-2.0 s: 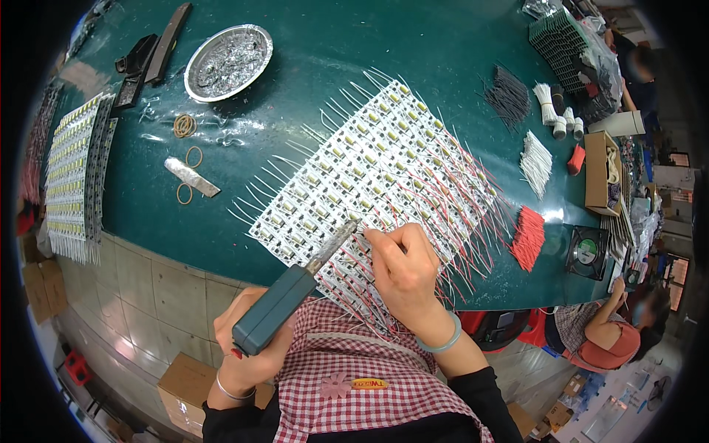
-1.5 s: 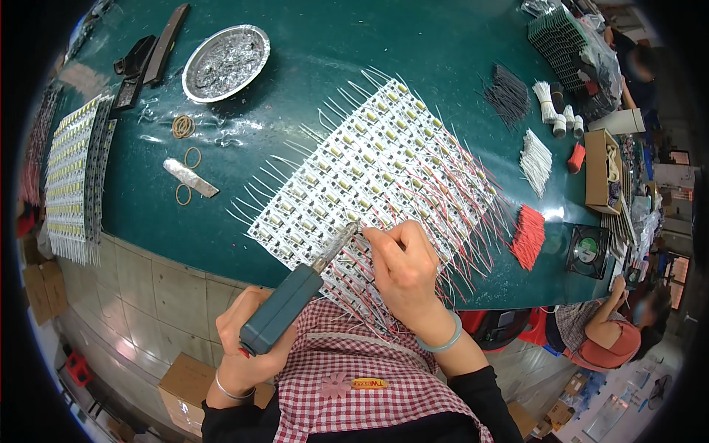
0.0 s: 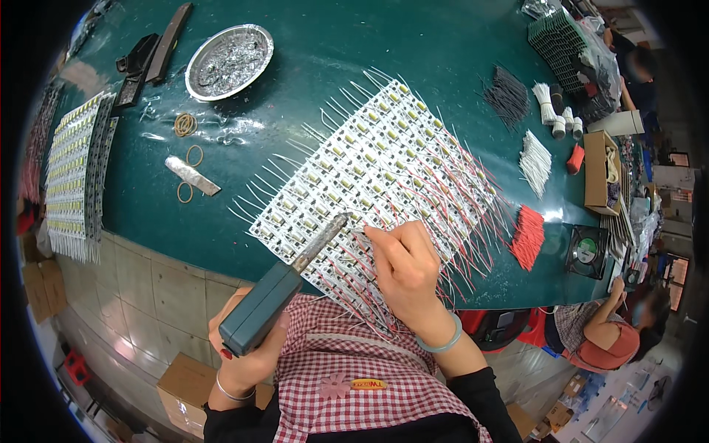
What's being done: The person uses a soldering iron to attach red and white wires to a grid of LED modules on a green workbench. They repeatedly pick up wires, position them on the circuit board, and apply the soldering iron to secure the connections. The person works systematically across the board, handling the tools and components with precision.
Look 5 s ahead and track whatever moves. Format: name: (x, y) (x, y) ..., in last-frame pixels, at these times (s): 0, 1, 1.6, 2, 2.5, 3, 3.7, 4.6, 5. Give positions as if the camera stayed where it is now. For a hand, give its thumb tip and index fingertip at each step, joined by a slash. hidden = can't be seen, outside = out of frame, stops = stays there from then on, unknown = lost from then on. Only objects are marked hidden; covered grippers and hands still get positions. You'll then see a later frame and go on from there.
green soldering gun: (277, 286) (292, 288) (289, 287) (294, 287) (51, 332) (282, 283) (289, 283) (46, 292) hidden
left hand: (282, 320)/(273, 299) (290, 318)/(281, 300) (288, 316)/(280, 299) (291, 319)/(277, 294) (59, 282)/(49, 254) (283, 314)/(276, 293) (287, 312)/(279, 294) (114, 282)/(94, 258) (62, 138)/(53, 123)

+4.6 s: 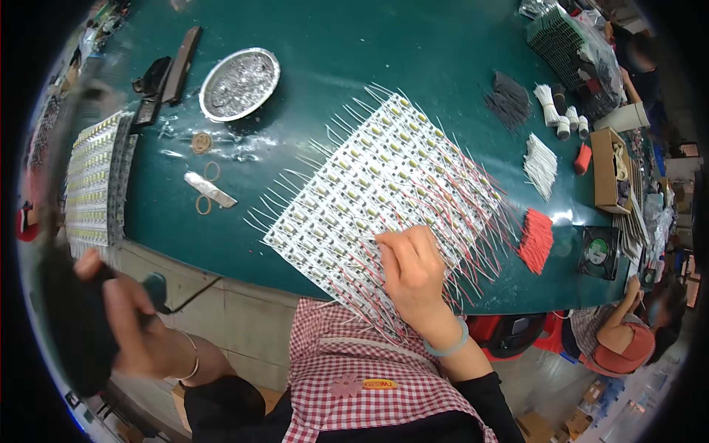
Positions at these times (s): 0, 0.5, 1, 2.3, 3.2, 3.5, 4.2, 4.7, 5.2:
green soldering gun: (72, 282) (56, 143) (42, 306) (301, 287) (276, 296) stops
small bunch of white wires: (377, 237) (374, 237) (375, 237) (375, 238) (383, 248) (366, 249) (357, 250) (360, 248) (361, 245)
left hand: (140, 278)/(122, 255) (93, 150)/(82, 136) (59, 299)/(35, 230) (295, 316)/(291, 301) (286, 324)/(278, 304) (283, 329)/(276, 309) stops
right hand: (385, 246)/(383, 238) (390, 250)/(382, 237) (384, 249)/(381, 238) (383, 249)/(381, 237) (395, 259)/(394, 247) (375, 261)/(371, 249) (371, 262)/(363, 251) (364, 255)/(362, 246) (370, 255)/(367, 246)

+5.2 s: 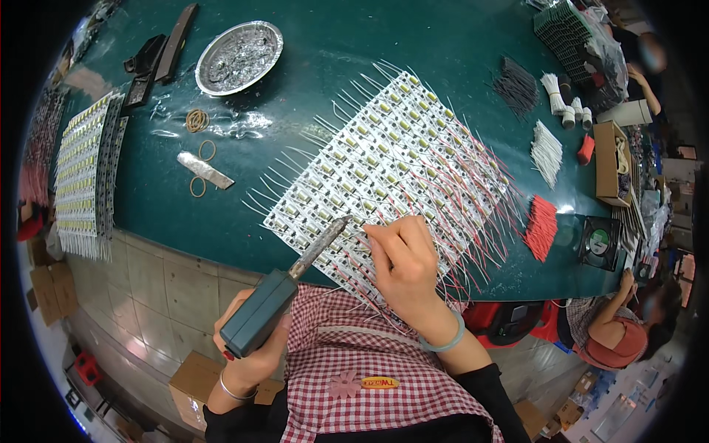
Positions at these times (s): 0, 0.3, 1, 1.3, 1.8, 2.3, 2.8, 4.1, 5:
green soldering gun: (275, 290) (284, 292) (297, 292) (283, 299) (274, 298) (272, 304) (275, 309) (292, 306) (267, 313)
small bunch of white wires: (364, 229) (366, 233) (368, 234) (368, 233) (370, 242) (352, 240) (359, 246) (357, 244) (363, 248)
left hand: (285, 322)/(275, 302) (291, 318)/(280, 297) (296, 319)/(289, 303) (288, 321)/(281, 307) (283, 324)/(273, 307) (281, 328)/(272, 313) (282, 330)/(274, 316) (292, 329)/(282, 315) (280, 340)/(271, 321)
right hand: (374, 240)/(371, 230) (374, 243)/(373, 234) (376, 244)/(374, 234) (376, 244)/(374, 234) (382, 254)/(379, 242) (363, 252)/(357, 241) (369, 256)/(364, 247) (368, 253)/(362, 244) (373, 256)/(370, 249)

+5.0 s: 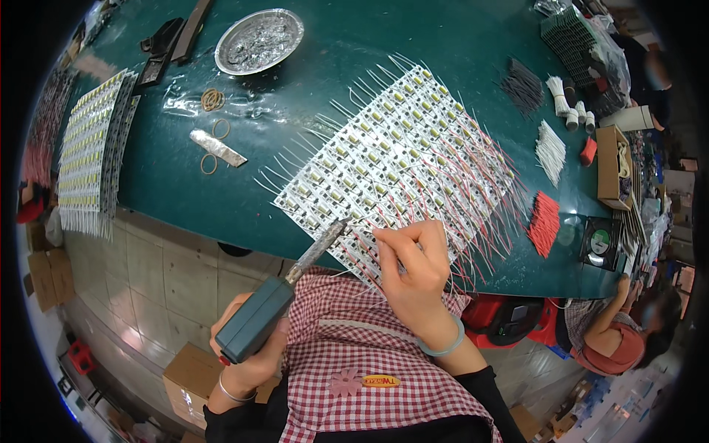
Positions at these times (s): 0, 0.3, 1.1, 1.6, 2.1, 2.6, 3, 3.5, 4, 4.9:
green soldering gun: (271, 297) (275, 300) (288, 300) (276, 300) (248, 272) (254, 273) (257, 286) (259, 304) (276, 310) (270, 315)
small bunch of white wires: (373, 233) (361, 240) (359, 239) (357, 240) hidden hidden hidden hidden hidden hidden
single white wire: hidden hidden hidden hidden hidden (540, 162) (566, 156) (353, 256) stops
left hand: (283, 325)/(274, 305) (282, 326)/(273, 308) (289, 325)/(280, 310) (280, 324)/(272, 309) (262, 303)/(247, 284) (270, 302)/(255, 280) (276, 315)/(259, 291) (273, 330)/(261, 315) (280, 335)/(271, 320) (277, 335)/(269, 323)
right hand: (383, 242)/(381, 233) (369, 250)/(367, 241) (366, 249)/(364, 240) (363, 249)/(362, 241) (513, 187)/(516, 182) (541, 166)/(544, 165) (567, 159)/(568, 156) (366, 268)/(360, 257) stops

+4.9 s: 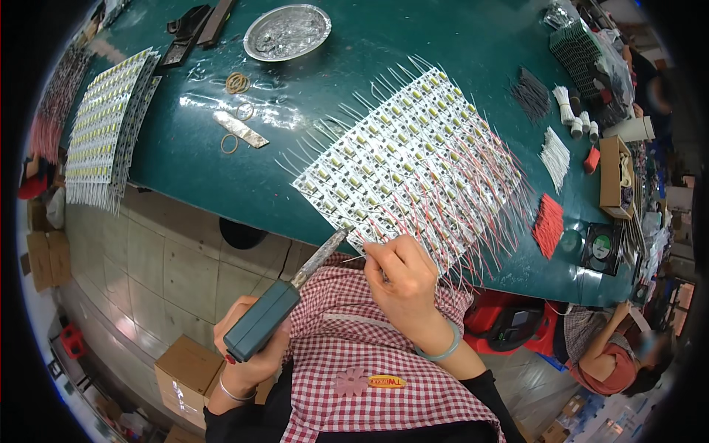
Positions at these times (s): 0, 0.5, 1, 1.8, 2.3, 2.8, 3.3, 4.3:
green soldering gun: (278, 299) (257, 260) (284, 191) (339, 146) (379, 134) (420, 132) (423, 137) (416, 134)
small bunch of black wires: hidden hidden hidden (527, 82) (499, 109) (474, 127) stops
left hand: (283, 321)/(276, 307) (271, 288)/(252, 263) (289, 228)/(276, 199) (360, 190)/(332, 152) (392, 169)/(373, 135) (422, 160)/(411, 139) (421, 162)/(413, 146) (415, 162)/(411, 140)
right hand: (374, 258)/(371, 246) (431, 266)/(432, 256) (546, 127)/(547, 121) (530, 88)/(530, 83) (510, 121)/(505, 111) (482, 146)/(481, 126) stops

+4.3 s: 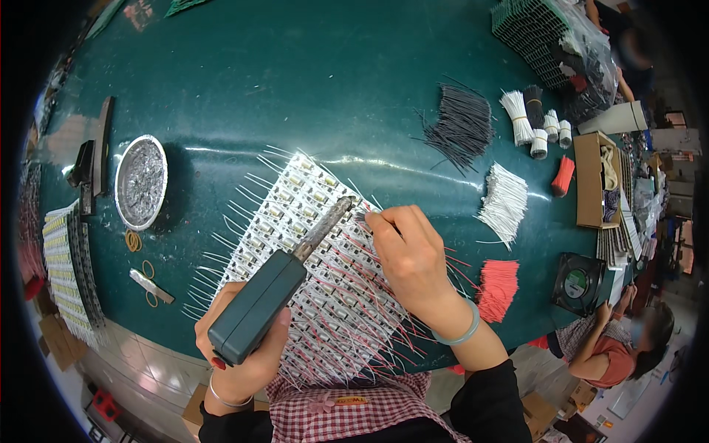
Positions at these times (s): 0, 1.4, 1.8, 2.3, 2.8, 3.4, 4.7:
green soldering gun: (277, 279) (280, 286) (286, 277) (294, 273) (280, 277) (272, 280) (250, 271)
small bunch of black wires: (362, 217) (357, 226) (364, 218) (362, 217) (362, 217) (368, 223) (342, 226)
left hand: (280, 315)/(268, 296) (283, 317)/(268, 299) (286, 311)/(274, 294) (291, 304)/(281, 291) (284, 310)/(272, 294) (283, 318)/(267, 295) (255, 302)/(236, 284)
right hand: (381, 241)/(374, 216) (377, 252)/(369, 227) (380, 237)/(375, 216) (381, 238)/(375, 215) (380, 237)/(374, 215) (382, 245)/(380, 221) (364, 251)/(355, 225)

